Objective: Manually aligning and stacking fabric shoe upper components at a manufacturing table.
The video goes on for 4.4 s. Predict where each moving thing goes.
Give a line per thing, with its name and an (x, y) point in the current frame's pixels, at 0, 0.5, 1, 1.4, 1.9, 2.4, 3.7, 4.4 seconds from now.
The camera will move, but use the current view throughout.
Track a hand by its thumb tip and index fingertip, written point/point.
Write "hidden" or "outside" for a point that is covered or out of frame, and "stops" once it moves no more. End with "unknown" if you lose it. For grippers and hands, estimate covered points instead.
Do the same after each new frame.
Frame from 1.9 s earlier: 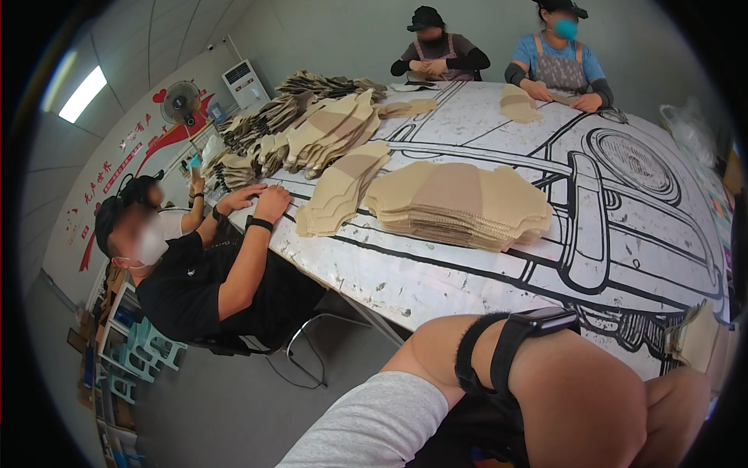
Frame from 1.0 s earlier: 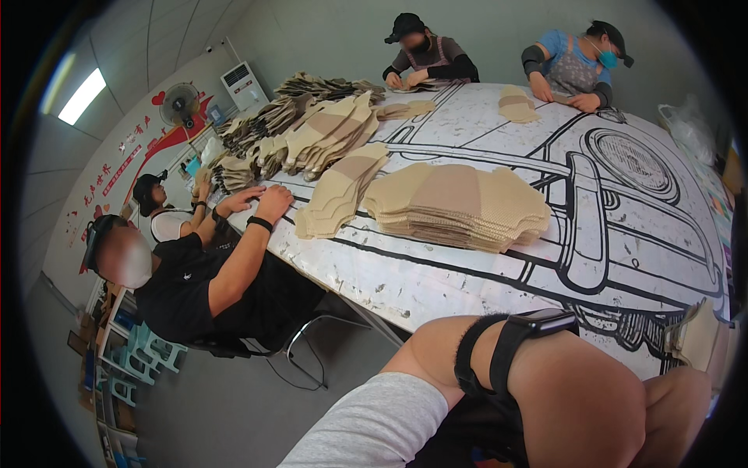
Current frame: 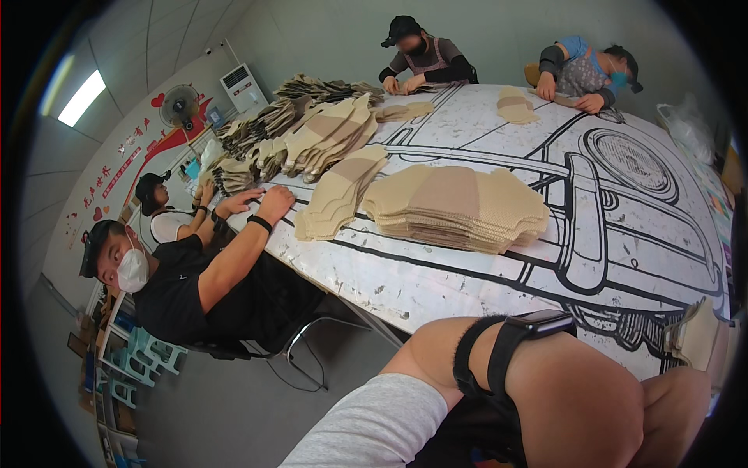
left hand: outside outside outside outside outside (575, 446)/(579, 439) (546, 423)/(550, 417) (533, 425)/(535, 413)

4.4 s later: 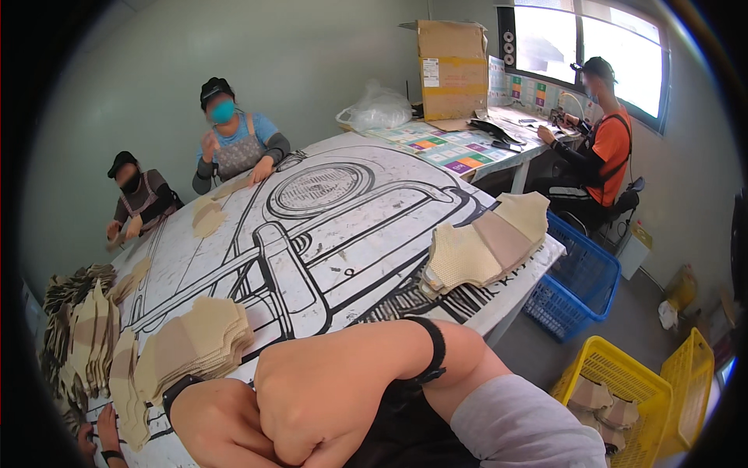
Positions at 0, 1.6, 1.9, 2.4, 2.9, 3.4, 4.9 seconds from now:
right hand: outside/(312, 452) outside/(345, 432) outside/(334, 446) outside/(341, 467) outside outside outside

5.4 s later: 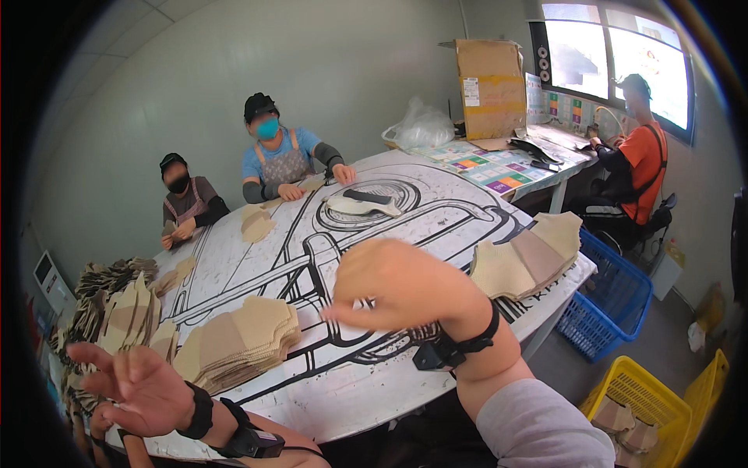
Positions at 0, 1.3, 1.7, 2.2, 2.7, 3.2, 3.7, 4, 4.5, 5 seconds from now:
grey and white shoe upper piece with black padded strip: (362, 204) (362, 204) (362, 256) (363, 255) (394, 386) (359, 391) stops
left hand: (113, 414)/(86, 378) (102, 424)/(76, 414) (105, 431)/(91, 428) (113, 451)/(101, 450) (209, 443)/(176, 450) (213, 366)/(206, 351) (216, 355)/(219, 348) (217, 357)/(223, 349) (230, 346)/(225, 347) (234, 336)/(226, 348)
right hand: (332, 317)/(356, 309) (393, 197)/(404, 205) (415, 273)/(408, 259) (402, 269)/(400, 268) (497, 383)/(498, 392) (454, 382)/(449, 379) (464, 371)/(462, 369) stops

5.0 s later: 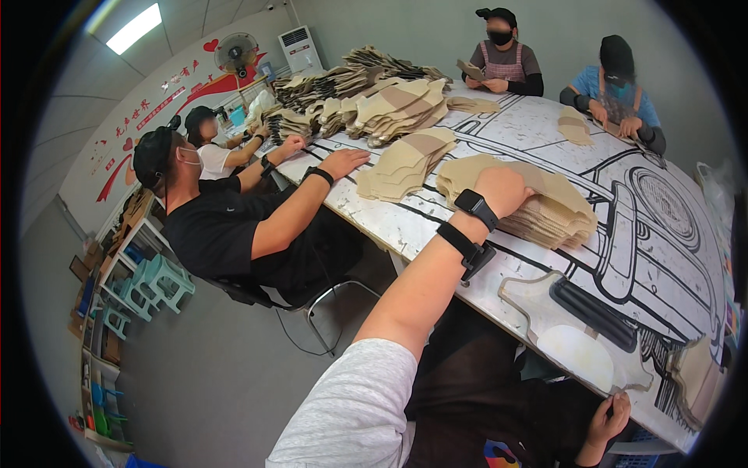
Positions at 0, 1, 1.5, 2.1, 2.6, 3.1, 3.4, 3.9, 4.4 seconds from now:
beige mesh shoe upper panel with brown centre: (528, 185) (559, 85) (645, 395) (574, 453) (594, 350) (605, 326) (598, 327) stops
left hand: (532, 192)/(511, 193) (524, 124)/(523, 103) (525, 454)/(544, 447) (503, 388)/(534, 381) (536, 360)/(544, 343) (554, 338)/(561, 317) (547, 348)/(558, 321) (554, 345)/(564, 320) (551, 349)/(562, 327)
right hand: (613, 400)/(618, 396) (566, 452)/(564, 442) (616, 436)/(609, 408) (546, 428)/(544, 406) (590, 393)/(599, 379) (595, 375)/(616, 357) (587, 377)/(607, 359) stops

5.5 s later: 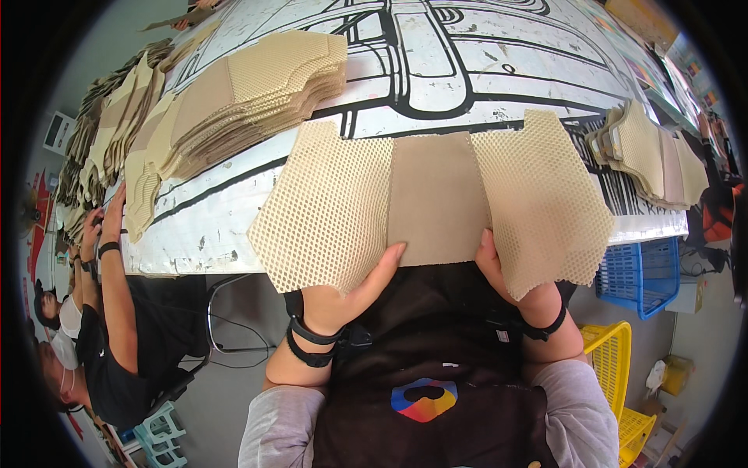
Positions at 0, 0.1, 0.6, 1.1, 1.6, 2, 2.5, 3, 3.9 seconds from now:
left hand: (388, 251)/(371, 213) (387, 250)/(370, 214) (314, 249)/(298, 246) (320, 240)/(297, 229) (329, 247)/(297, 219) (328, 250)/(299, 222) (325, 249)/(284, 212) (324, 253)/(282, 212) (334, 250)/(293, 206)
right hand: (487, 237)/(490, 209) (485, 237)/(487, 210) (542, 229)/(562, 225) (545, 225)/(594, 191) (551, 227)/(585, 190) (545, 236)/(571, 201) (552, 237)/(560, 224) (553, 233)/(577, 197) (477, 280)/(478, 266)

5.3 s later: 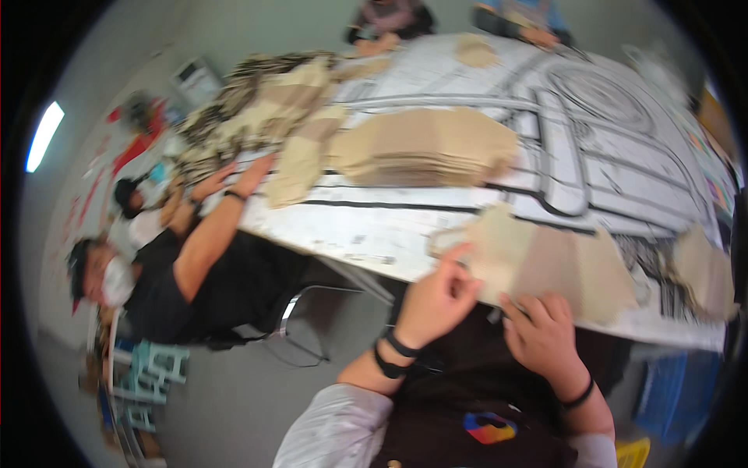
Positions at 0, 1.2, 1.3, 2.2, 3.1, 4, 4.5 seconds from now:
beige mesh shoe upper panel with brown centre: (549, 264) (534, 260) (538, 258) (568, 276) (554, 265) (555, 263) (558, 259)
left hand: (480, 286)/(469, 248) (452, 287)/(458, 280) (452, 287)/(459, 282) (498, 336)/(491, 294) (565, 305)/(571, 298) (569, 340)/(593, 311) (571, 333)/(595, 309)
right hand: (515, 325)/(511, 300) (480, 324)/(485, 296) (481, 324)/(487, 297) (621, 315)/(639, 295) (615, 313)/(629, 306) (610, 323)/(624, 319) (596, 333)/(599, 322)

